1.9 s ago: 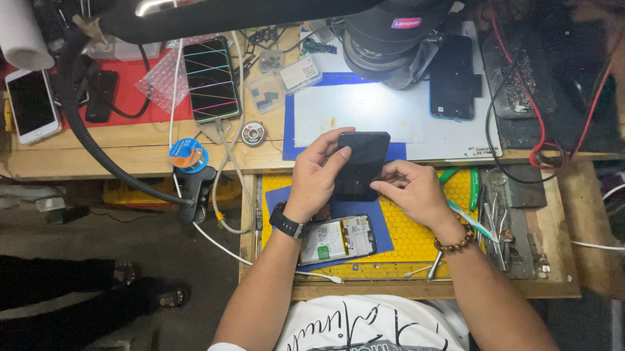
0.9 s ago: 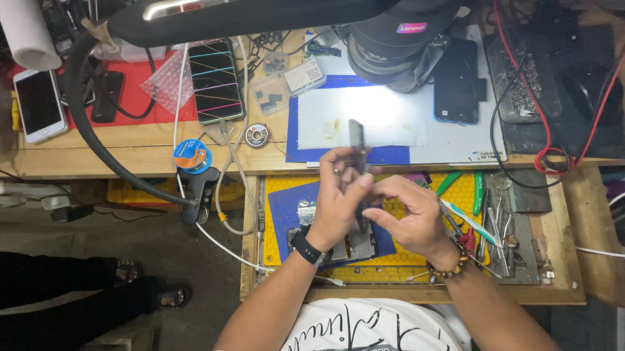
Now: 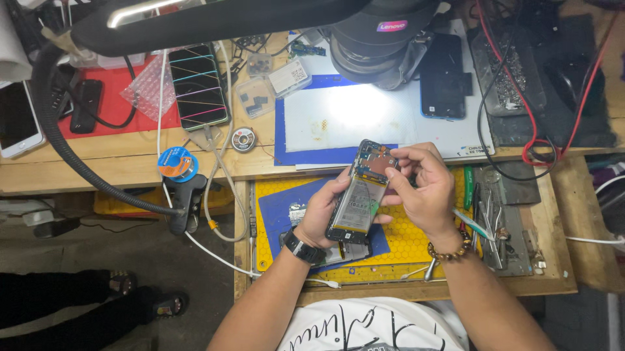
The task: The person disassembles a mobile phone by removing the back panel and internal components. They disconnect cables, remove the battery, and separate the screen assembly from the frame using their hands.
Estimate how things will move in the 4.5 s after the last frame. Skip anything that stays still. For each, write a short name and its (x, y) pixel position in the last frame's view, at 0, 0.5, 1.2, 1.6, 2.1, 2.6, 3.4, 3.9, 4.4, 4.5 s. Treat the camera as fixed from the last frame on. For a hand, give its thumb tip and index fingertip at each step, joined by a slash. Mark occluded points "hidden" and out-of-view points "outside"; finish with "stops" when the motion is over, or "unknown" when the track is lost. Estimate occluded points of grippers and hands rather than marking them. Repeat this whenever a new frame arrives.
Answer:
black phone with copper-covered mainboard: (361, 192) (364, 195) (364, 197) (363, 197) (363, 196) (366, 198) (363, 195) (366, 195) (364, 175) (363, 175)
left hand: (347, 173)/(378, 160) (353, 179)/(383, 163) (356, 180)/(386, 164) (355, 179)/(386, 164) (353, 177)/(383, 164) (359, 185)/(384, 172) (355, 182)/(381, 167) (360, 185)/(381, 170) (382, 204)/(356, 149) (384, 202)/(351, 144)
right hand: (389, 174)/(393, 155) (394, 167)/(397, 160) (398, 164)/(401, 161) (399, 162)/(402, 161) (397, 165)/(397, 160) (396, 163)/(397, 164) (396, 163)/(399, 166) (397, 163)/(400, 162) (406, 166)/(393, 154) (408, 167)/(392, 154)

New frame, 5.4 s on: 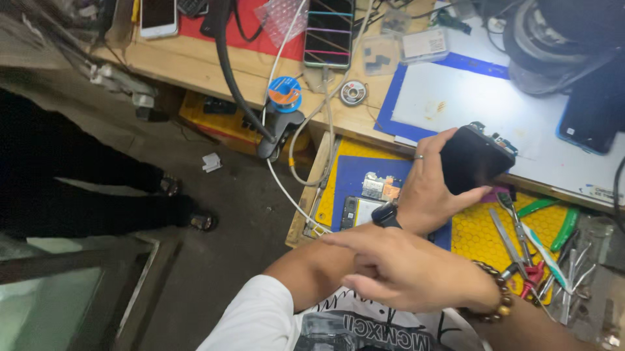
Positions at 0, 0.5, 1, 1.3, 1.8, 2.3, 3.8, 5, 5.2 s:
black phone with copper-covered mainboard: (474, 163) (483, 151) (455, 165) (453, 165) (458, 169) (455, 169) (464, 171) (449, 176) (449, 179)
left hand: (486, 191)/(451, 130) (491, 186)/(454, 126) (472, 193)/(431, 140) (465, 180)/(437, 139) (451, 161)/(455, 153) (448, 160)/(452, 151) (458, 164)/(464, 147) (425, 137)/(485, 147) (425, 139)/(486, 150)
right hand: (357, 279)/(331, 231) (301, 278)/(271, 229) (516, 173)/(524, 167) (477, 178)/(484, 165) (484, 179)/(490, 167) (496, 175)/(501, 158) (469, 185)/(478, 166) (465, 206)/(490, 197) (472, 194)/(487, 191)

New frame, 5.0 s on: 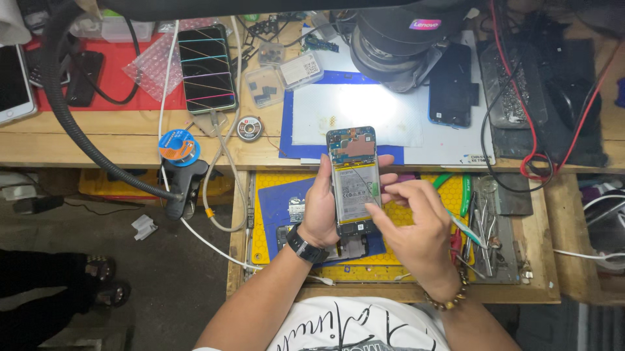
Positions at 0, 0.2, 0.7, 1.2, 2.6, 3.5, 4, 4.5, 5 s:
black phone with copper-covered mainboard: (355, 181) (356, 184) (358, 184) (355, 183) (355, 182) (369, 197) (350, 221) (348, 215) (339, 204)
silver battery with green pull tab: (356, 193) (358, 196) (360, 196) (359, 195) (358, 194) (370, 211) (355, 246) (358, 248) (385, 233)
left hand: (322, 153)/(375, 146) (323, 155)/(377, 149) (325, 155)/(379, 152) (324, 155)/(373, 147) (325, 156)/(372, 151) (342, 170)/(388, 172) (318, 192)/(369, 206) (313, 191)/(366, 207) (296, 181)/(351, 172)
right hand: (374, 205)/(389, 191) (377, 192)/(386, 186) (390, 182)/(395, 170) (387, 194)/(388, 187) (381, 200)/(386, 194) (377, 212)/(395, 220) (372, 244)/(384, 253) (375, 247)/(382, 255) (394, 241)/(404, 258)

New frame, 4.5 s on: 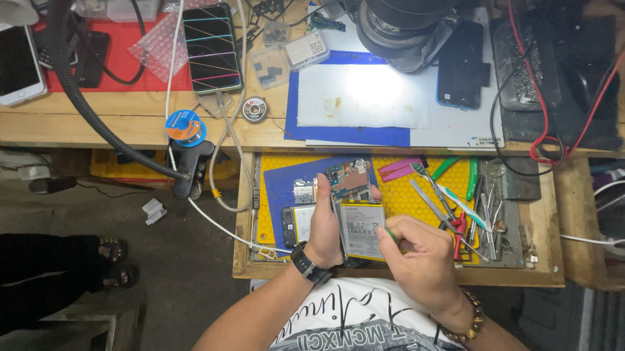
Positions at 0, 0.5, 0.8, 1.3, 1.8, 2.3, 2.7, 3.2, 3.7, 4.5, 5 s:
black phone with copper-covered mainboard: (353, 200) (344, 188) (353, 188) (358, 190) (358, 194) (352, 192) (339, 176) (375, 169) (398, 150) (391, 154) (386, 158)
silver battery with green pull tab: (362, 231) (391, 214) (455, 165) (485, 137) (502, 139) (469, 85) (465, 82) stops
silver phone frame with white battery: (300, 225) (300, 225) (300, 225) (300, 225) (300, 225) (300, 225) (300, 225) (300, 225) (300, 225) (326, 220) (327, 223)
left hand: (318, 176)/(372, 192) (301, 164)/(356, 156) (302, 153)/(359, 135) (312, 150)/(374, 141) (313, 151)/(375, 147) (307, 147)/(370, 145) (297, 135)/(356, 133) (339, 122)/(395, 132) (341, 146)/(347, 120) (304, 243)/(298, 209) (309, 244)/(302, 206)
right hand: (380, 232)/(387, 240) (399, 225)/(409, 242) (471, 172)/(481, 179) (501, 127)/(496, 117) (512, 116)/(487, 112) (485, 81)/(494, 67) (476, 85)/(496, 66) (397, 191)/(390, 177) (398, 175)/(398, 162) (390, 176)/(395, 160) (386, 182)/(392, 164)

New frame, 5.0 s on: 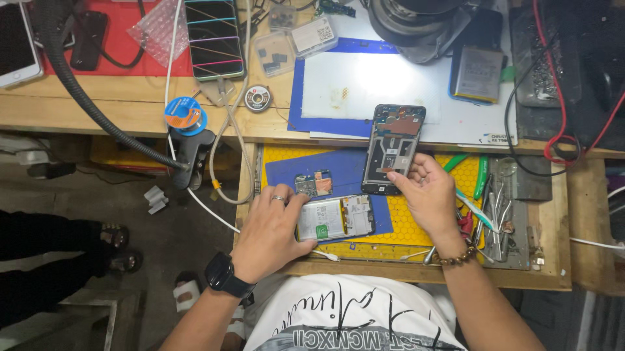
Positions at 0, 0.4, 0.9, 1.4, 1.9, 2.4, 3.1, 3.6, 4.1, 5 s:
black phone with copper-covered mainboard: (393, 150) (392, 150) (395, 150) (389, 154) (389, 155) (388, 159) (391, 164) (390, 164) (392, 159) (392, 159)
silver phone frame with white battery: (330, 218) (330, 219) (333, 227) (323, 193) (338, 188) (337, 188) (328, 204) (331, 203) (332, 198) (344, 194)
left hand: (311, 239)/(305, 200) (314, 241)/(311, 197) (320, 238)/(314, 210) (310, 196)/(313, 182) (334, 197)/(331, 177) (342, 201)/(332, 175) (338, 213)/(328, 187) (343, 208)/(330, 188) (338, 199)/(329, 178) (346, 212)/(341, 184)
right hand: (392, 176)/(399, 158) (392, 176)/(398, 157) (394, 178)/(401, 159) (390, 178)/(396, 159) (393, 177)/(402, 157) (391, 179)/(395, 165) (392, 182)/(399, 164) (397, 186)/(424, 162) (348, 220)/(359, 199) (365, 208)/(372, 202)

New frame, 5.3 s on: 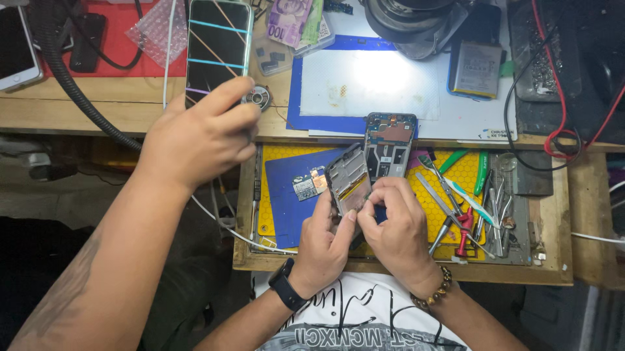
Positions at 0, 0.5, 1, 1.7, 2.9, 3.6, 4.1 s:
black phone with copper-covered mainboard: (390, 154) (390, 154) (390, 154) (390, 154) (389, 157) (494, 107) (483, 52)
silver phone frame with white battery: (351, 190) (346, 190) (349, 191) (352, 191) (291, 192) (306, 187) (307, 188)
left hand: (351, 213)/(343, 182) (344, 208)/(340, 180) (345, 212)/(338, 183) (352, 219)/(344, 186) (299, 193)/(276, 160) (317, 202)/(284, 164) (319, 203)/(286, 171)
right hand: (366, 204)/(374, 198) (364, 205)/(374, 194) (369, 203)/(379, 196) (368, 202)/(373, 198) (396, 182)/(411, 165) (488, 137)/(494, 121) (489, 74)/(492, 63)

